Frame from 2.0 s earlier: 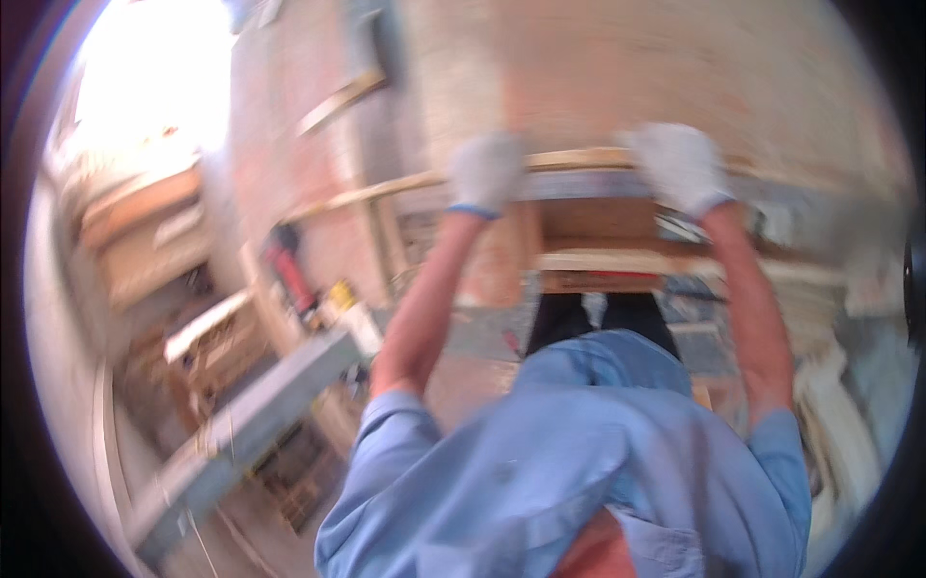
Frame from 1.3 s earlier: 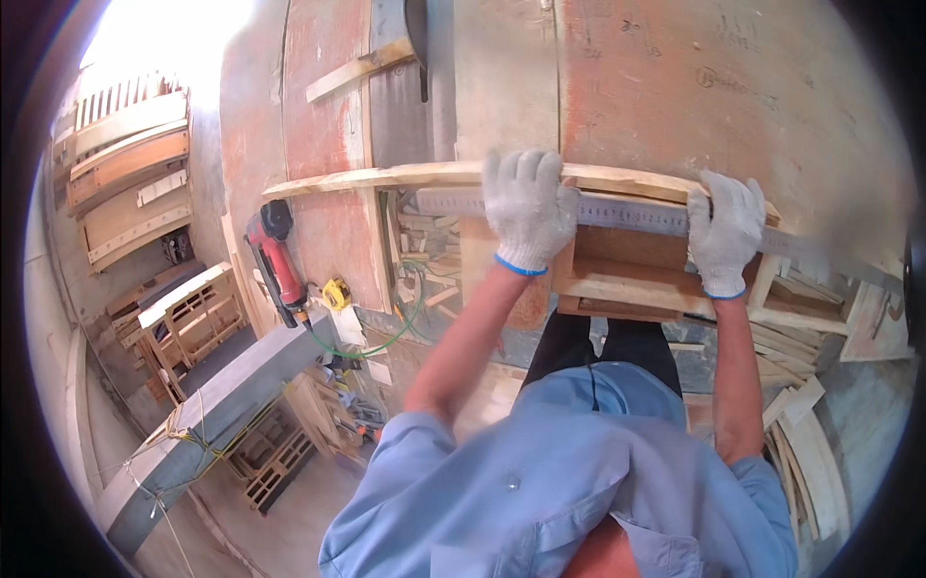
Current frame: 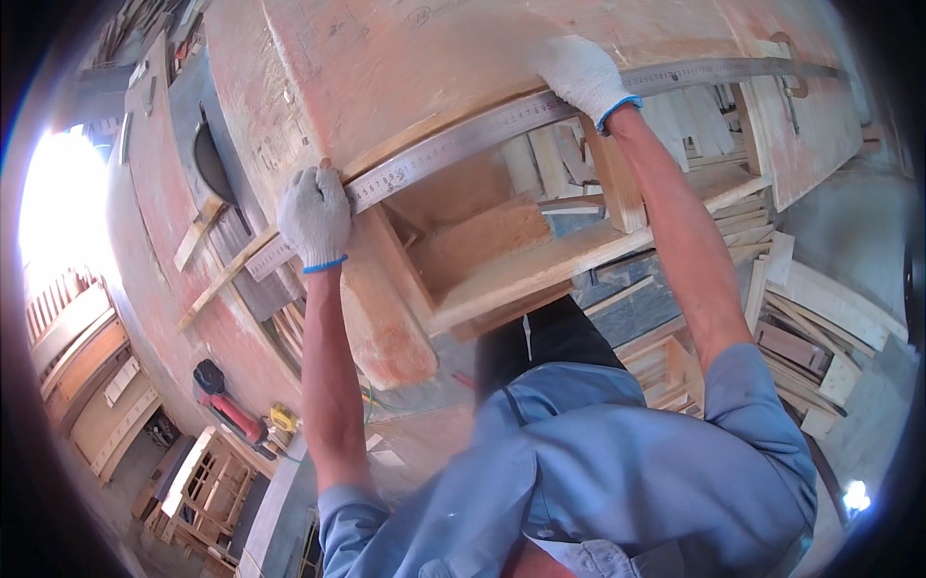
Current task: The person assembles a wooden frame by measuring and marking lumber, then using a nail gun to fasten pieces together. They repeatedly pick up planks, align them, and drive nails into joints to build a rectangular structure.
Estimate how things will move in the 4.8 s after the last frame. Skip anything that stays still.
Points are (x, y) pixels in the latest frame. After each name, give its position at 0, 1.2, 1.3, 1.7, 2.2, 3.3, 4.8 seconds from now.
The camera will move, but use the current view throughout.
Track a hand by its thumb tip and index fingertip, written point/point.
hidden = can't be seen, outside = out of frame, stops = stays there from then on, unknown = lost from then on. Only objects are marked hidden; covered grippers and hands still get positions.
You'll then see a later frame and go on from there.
long thin wooden strip: (362, 165) (342, 180) (310, 197) (293, 204) (279, 166) (175, 278) (175, 278)
sliding saw table with metal ruler: (506, 144) (440, 182) (418, 189) (414, 189) (398, 131) (429, 201) (442, 199)
left hand: (326, 163)/(329, 183) (327, 168)/(327, 186) (332, 160)/(331, 177) (352, 156)/(341, 171) (335, 117)/(325, 135) (336, 160)/(333, 177) (232, 308)/(219, 301)
right hand: (529, 52)/(539, 61) (472, 103)/(479, 86) (468, 112)/(475, 90) (483, 90)/(486, 80) (458, 45)/(461, 41) (467, 38)/(486, 47) (379, 152)/(391, 143)

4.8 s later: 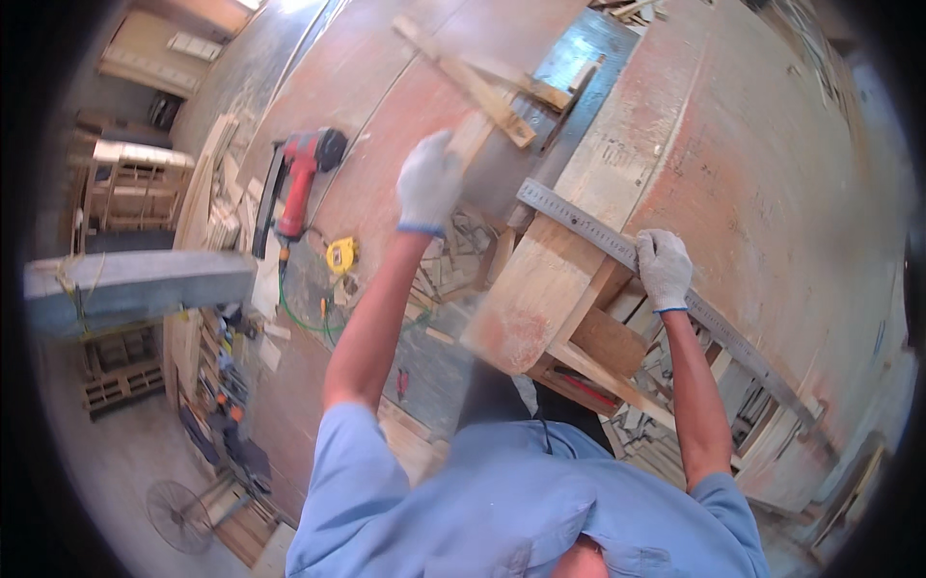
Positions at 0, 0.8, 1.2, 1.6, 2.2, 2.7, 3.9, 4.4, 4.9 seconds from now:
long thin wooden strip: (466, 81) (395, 126) (385, 136) (363, 142) (380, 169) (436, 213) (441, 190) (458, 182) (467, 198)
short wooden offcut with knot: (521, 84) (521, 84) (521, 84) (423, 159) (356, 228) stops
sliding saw table with metal ruler: (658, 303) (648, 291) stops
left hand: (448, 156)/(445, 137) (407, 165)/(416, 152) (406, 199)/(382, 175) (379, 200)/(384, 177) (404, 222)/(421, 216) (436, 214)/(459, 215) (466, 242)/(478, 238) (375, 197)/(376, 185) (374, 201)/(375, 190)
right hand: (644, 237)/(647, 239) (656, 237)/(659, 244) (472, 222)/(486, 205) (431, 219)/(454, 189) (433, 240)/(432, 248) (507, 316)/(501, 317) (489, 295)/(499, 285) (553, 284)/(569, 268) (557, 299)/(573, 283)

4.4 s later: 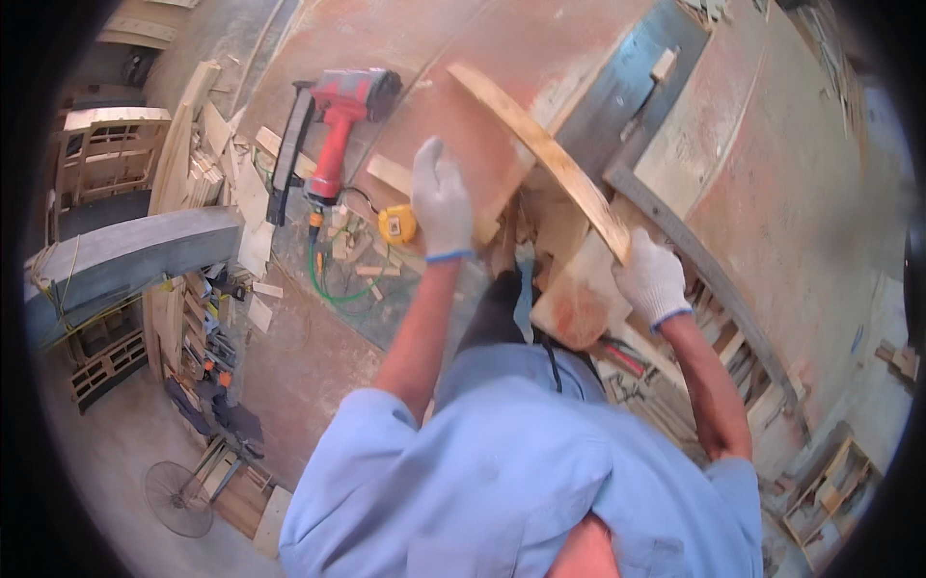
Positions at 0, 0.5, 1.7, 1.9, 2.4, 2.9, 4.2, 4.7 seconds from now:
long thin wooden strip: (547, 152) (547, 169) (523, 187) (528, 181) (600, 130) (605, 231) (580, 270) (558, 252)
left hand: (442, 154)/(439, 140) (436, 159)/(434, 144) (548, 136)/(552, 111) (534, 119)/(529, 95) (570, 206)/(559, 184) (555, 244)/(580, 204) (610, 241)/(615, 220) (633, 254)/(648, 230)
right hand: (621, 264)/(636, 250) (619, 276)/(634, 263) (587, 304)/(595, 294) (585, 294)/(597, 283) (571, 284)/(584, 263) (696, 246)/(711, 226) (651, 328)/(656, 326) (620, 315)/(621, 325)

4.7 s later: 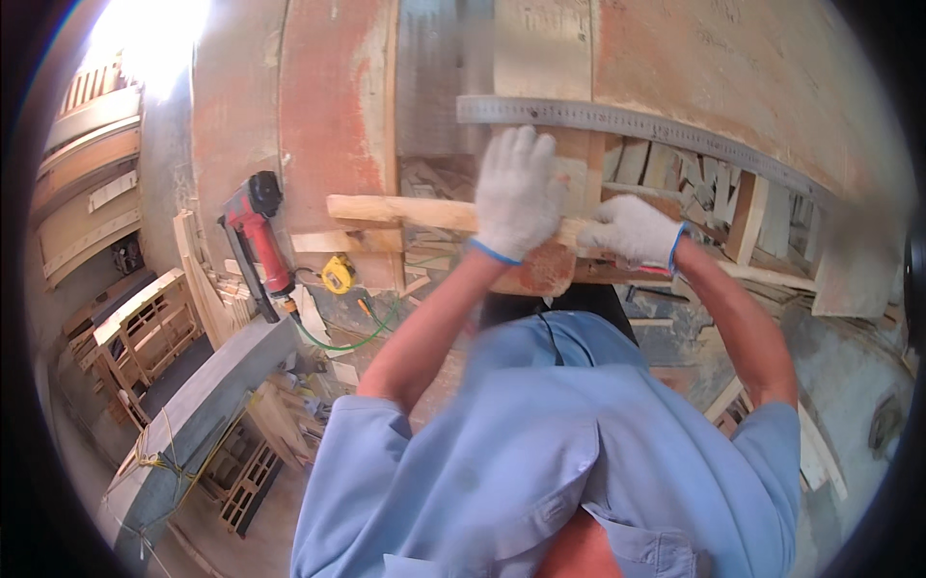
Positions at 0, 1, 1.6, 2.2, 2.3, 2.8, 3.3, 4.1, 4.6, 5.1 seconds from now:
long thin wooden strip: (470, 218) (464, 223) (472, 197) (512, 183) (510, 178) (451, 162) (456, 166) (508, 199) (421, 74) (352, 110)
left hand: (551, 171)/(546, 137) (556, 206)/(553, 175) (424, 209)/(417, 168) (446, 237)/(425, 245) (453, 233)/(432, 246) (464, 231)/(493, 244) (481, 266)/(484, 253) (394, 267)/(377, 247) (386, 183)/(380, 182) (432, 155)/(448, 144)
right hand: (584, 239)/(600, 245) (572, 263)/(591, 270) (629, 238)/(658, 231) (604, 238)/(632, 238) (591, 233)/(619, 235) (510, 227)/(532, 218) (605, 154)/(599, 141) (613, 276)/(614, 243) (624, 134)/(614, 81) (469, 186)/(484, 169)

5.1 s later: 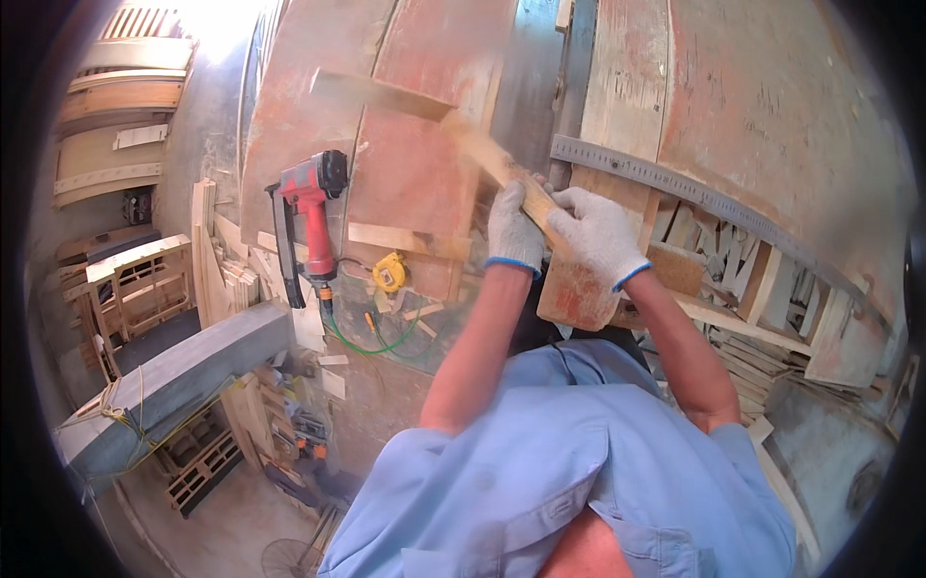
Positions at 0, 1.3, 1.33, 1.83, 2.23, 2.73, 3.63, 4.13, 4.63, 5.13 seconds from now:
long thin wooden strip: (451, 118) (507, 74) (506, 73) (511, 69) (508, 69) (510, 43) (491, 339) hidden hidden hidden
short sawn wooden slat: hidden hidden hidden hidden hidden hidden (563, 283) (557, 417) (576, 476) hidden
left hand: (512, 180)/(524, 174) (466, 118)/(453, 114) (467, 113)/(454, 109) (466, 108)/(454, 104) (466, 107)/(453, 106) (470, 88)/(455, 92) (499, 345)/(507, 339) (546, 407)/(551, 392) (580, 482)/(576, 485) (559, 424)/(562, 415)
right hand: (550, 213)/(559, 202) (644, 115)/(646, 106) (645, 112)/(648, 102) (669, 96)/(666, 83) (638, 109)/(645, 101) (642, 77)/(651, 81) (601, 300)/(597, 303) (586, 428)/(591, 418) (594, 398)/(600, 391) (494, 331)/(494, 319)

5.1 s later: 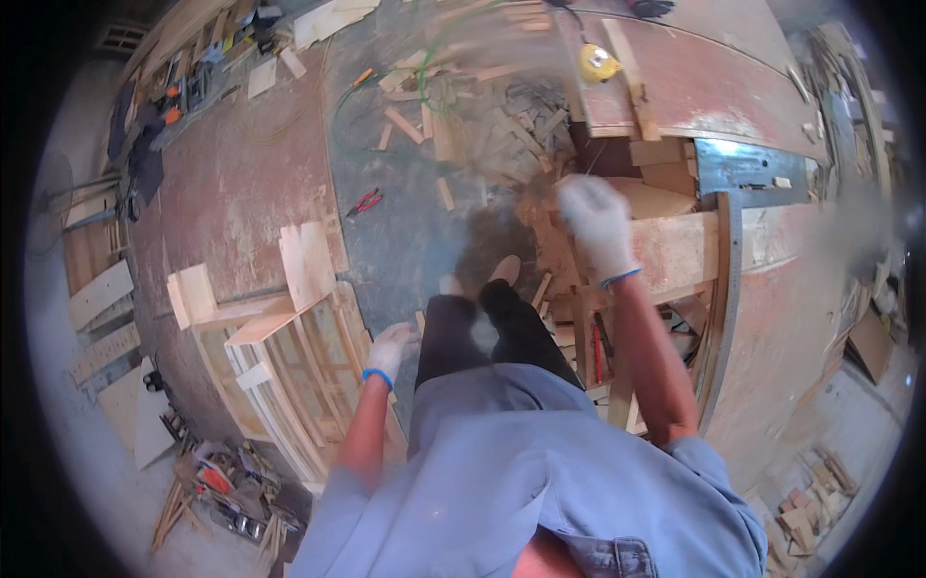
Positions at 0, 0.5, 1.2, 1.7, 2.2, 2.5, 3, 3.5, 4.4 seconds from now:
sliding saw table with metal ruler: (702, 311) (702, 311) (702, 311) (702, 311) (702, 311) (702, 311) (702, 311) (702, 311) (692, 338)
smooth wooden plank: hidden hidden (449, 144) (457, 150) (401, 154) (458, 121) (727, 212) (730, 225) (716, 248)
left hand: (406, 328)/(411, 325) (446, 239)/(443, 245) (455, 156)/(447, 161) (465, 173)/(462, 178) (415, 196)/(419, 197) (460, 197)/(465, 185) (639, 281)/(640, 283) (637, 259)/(631, 262) (727, 259)/(722, 249)
right hand: (567, 190)/(566, 186) (718, 94)/(718, 92) (800, 139)/(804, 130) (802, 136)/(807, 129) (737, 125)/(731, 122) (558, 145)/(564, 136) (713, 272)/(712, 274) (730, 266)/(730, 273) (726, 287)/(717, 277)

